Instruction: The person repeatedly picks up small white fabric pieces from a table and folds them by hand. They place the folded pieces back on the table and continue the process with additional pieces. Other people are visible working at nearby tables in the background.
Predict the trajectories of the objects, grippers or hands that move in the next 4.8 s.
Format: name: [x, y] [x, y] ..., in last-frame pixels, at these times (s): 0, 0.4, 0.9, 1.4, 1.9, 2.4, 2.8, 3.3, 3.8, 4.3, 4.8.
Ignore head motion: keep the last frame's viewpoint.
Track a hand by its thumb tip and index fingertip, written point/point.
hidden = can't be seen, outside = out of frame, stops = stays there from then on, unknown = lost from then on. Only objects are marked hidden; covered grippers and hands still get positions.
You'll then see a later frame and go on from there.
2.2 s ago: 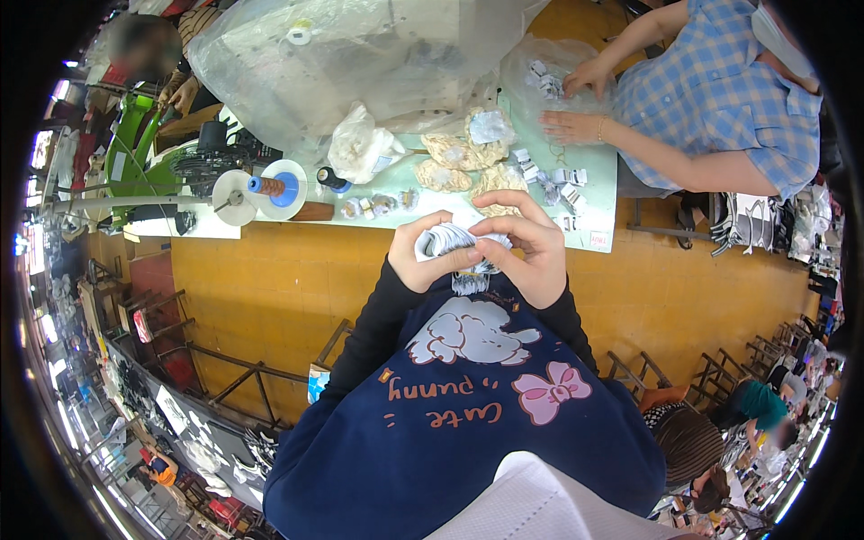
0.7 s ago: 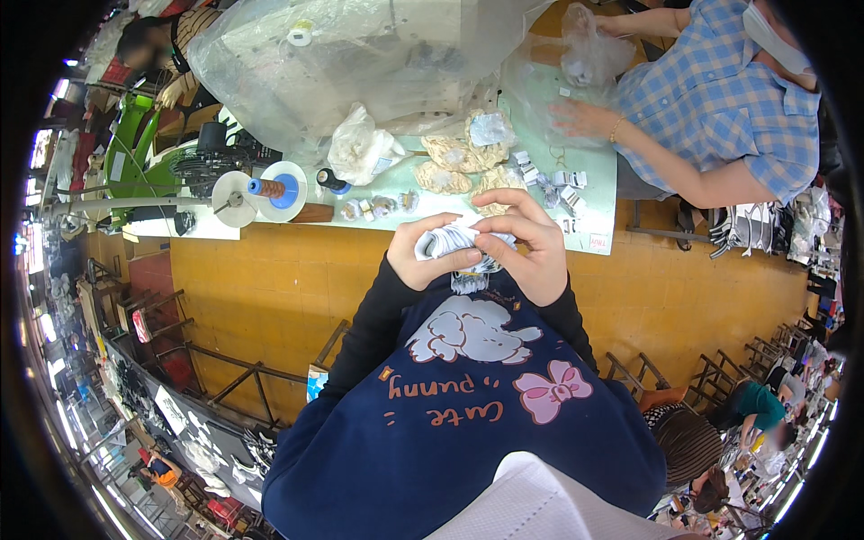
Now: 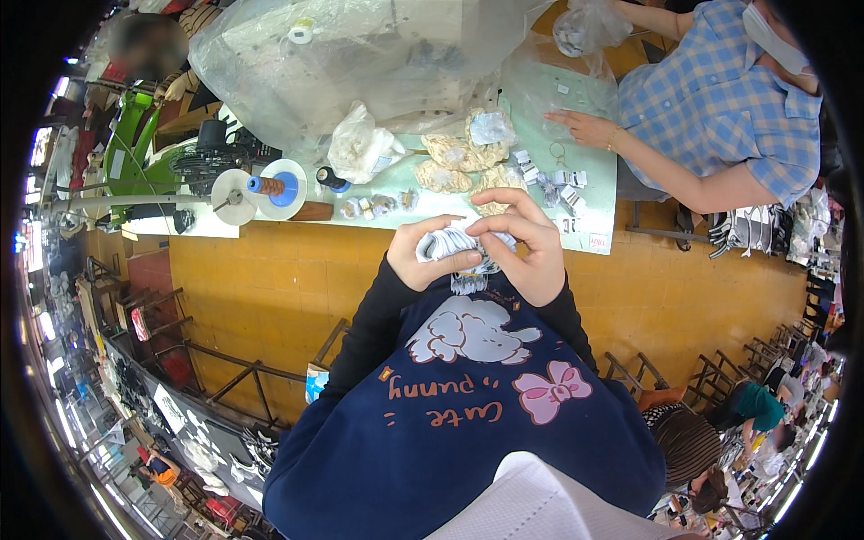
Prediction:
bundle of white fabric labels: [456, 247] [455, 249] [458, 254] [457, 255] [456, 257] [459, 260] [460, 264] [461, 266] [462, 262] stops
right hand: [482, 242]/[473, 231] [478, 245]/[474, 233] [476, 254]/[473, 238] [475, 255]/[469, 243] [474, 254]/[466, 243] [472, 260]/[467, 248] [472, 270]/[470, 257] [474, 268]/[469, 255] [471, 261]/[469, 248] stops

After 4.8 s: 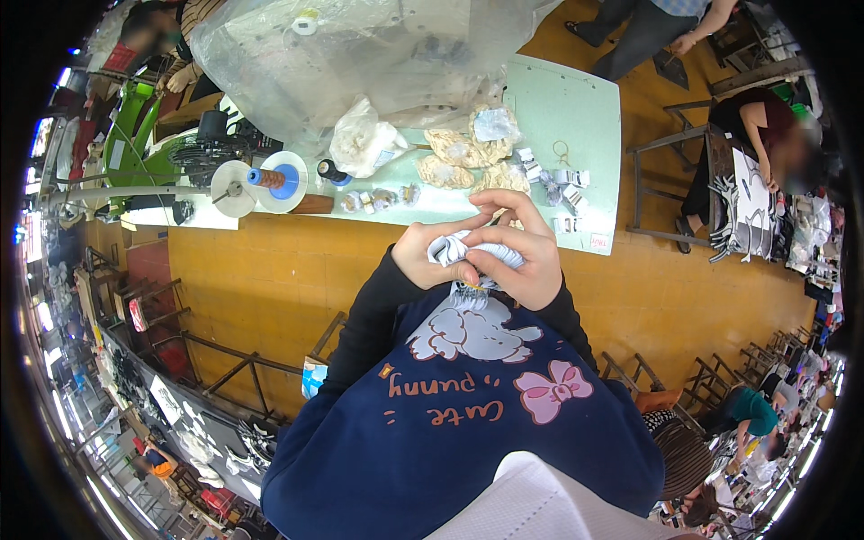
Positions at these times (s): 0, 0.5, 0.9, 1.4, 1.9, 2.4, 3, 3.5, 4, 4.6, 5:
bundle of white fabric labels: [466, 254] [467, 255] [467, 259] [468, 264] [471, 262] [470, 262] [462, 261] [421, 218] [388, 183] stops
bundle of white fabric labels: [562, 225] [562, 225] [562, 225] [562, 225] [562, 225] [562, 225] [562, 225] [562, 225] [562, 225] [561, 218] [595, 226]
left hand: [479, 287]/[483, 216] [480, 291]/[484, 219] [481, 293]/[485, 224] [483, 297]/[485, 225] [483, 296]/[485, 225] [482, 293]/[485, 223] [477, 296]/[485, 243] [421, 208]/[419, 195] [385, 188]/[364, 170] [402, 242]/[396, 234] [416, 230]/[414, 223]
right hand: [476, 257]/[471, 241] [476, 256]/[474, 244] [475, 254]/[475, 243] [477, 263]/[472, 247] [481, 257]/[476, 247] [478, 257]/[475, 246] [469, 260]/[461, 248] [532, 235]/[523, 226] [559, 239]/[564, 218] [552, 222]/[559, 219] [588, 224]/[601, 222]

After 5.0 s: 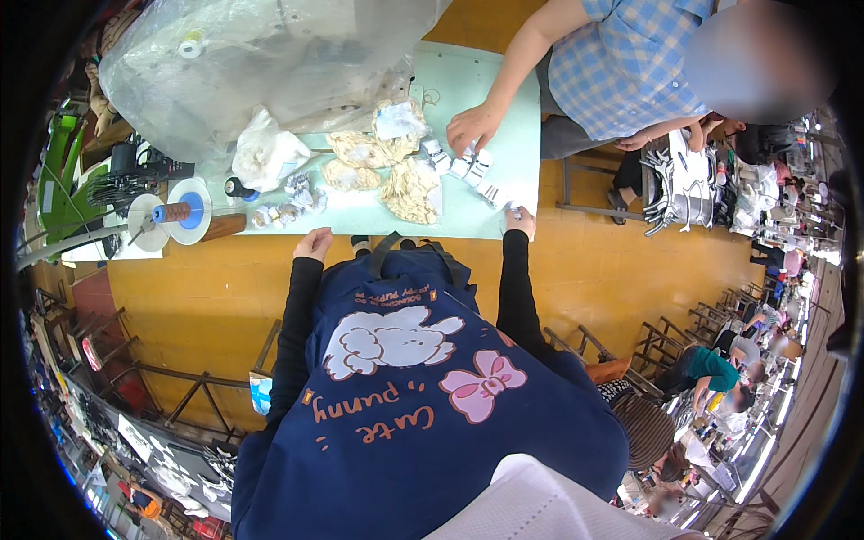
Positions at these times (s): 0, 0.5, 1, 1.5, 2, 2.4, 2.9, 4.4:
bundle of white fabric labels: [513, 215] [485, 200] [398, 225] [353, 278] [311, 316] [289, 328] [272, 335] [283, 300]
left hand: [329, 237]/[327, 230] [334, 239]/[333, 230] [392, 203]/[409, 203] [372, 218]/[405, 221] [348, 229]/[389, 238] [365, 279]/[373, 246] [365, 270]/[363, 241] [360, 254]/[348, 220]
right hand: [510, 210]/[523, 206] [475, 205]/[484, 191] [405, 240]/[415, 186] [410, 248]/[407, 207] [397, 283]/[392, 255] [384, 252]/[391, 239] [380, 267]/[375, 246] [382, 252]/[382, 226]

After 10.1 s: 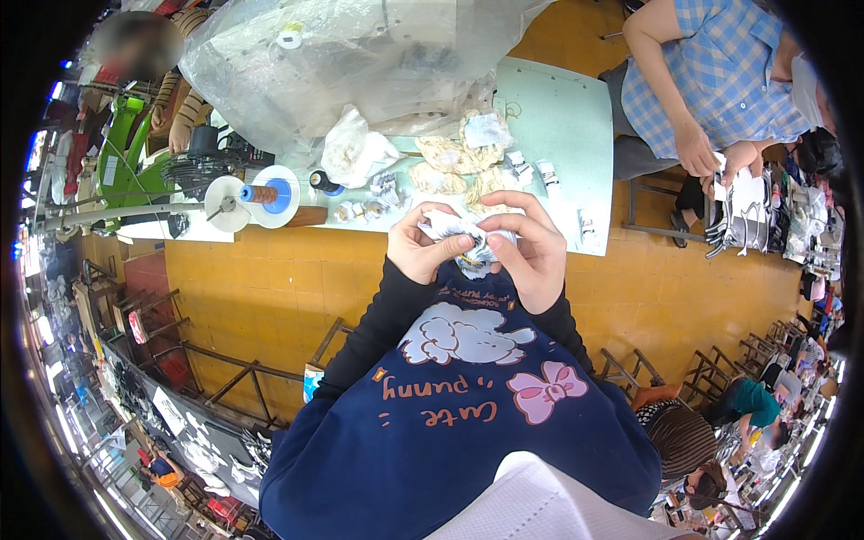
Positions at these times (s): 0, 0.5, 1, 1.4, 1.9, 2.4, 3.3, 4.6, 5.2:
bundle of white fabric labels: [471, 238] [471, 239] [473, 245] [474, 248] [474, 252] [473, 255] [473, 258] [478, 269] [479, 271]
left hand: [464, 242]/[451, 215] [467, 242]/[442, 212] [466, 247]/[444, 225] [465, 251]/[450, 230] [464, 250]/[453, 230] [465, 254]/[457, 230] [470, 262]/[465, 232] [479, 281]/[474, 229] [477, 283]/[473, 227]
right hand: [490, 238]/[485, 228] [492, 236]/[486, 232] [495, 234]/[487, 235] [493, 238]/[487, 232] [488, 246]/[482, 239] [488, 249]/[483, 240] [485, 250]/[480, 242] [487, 259]/[486, 245] [486, 260]/[482, 245]

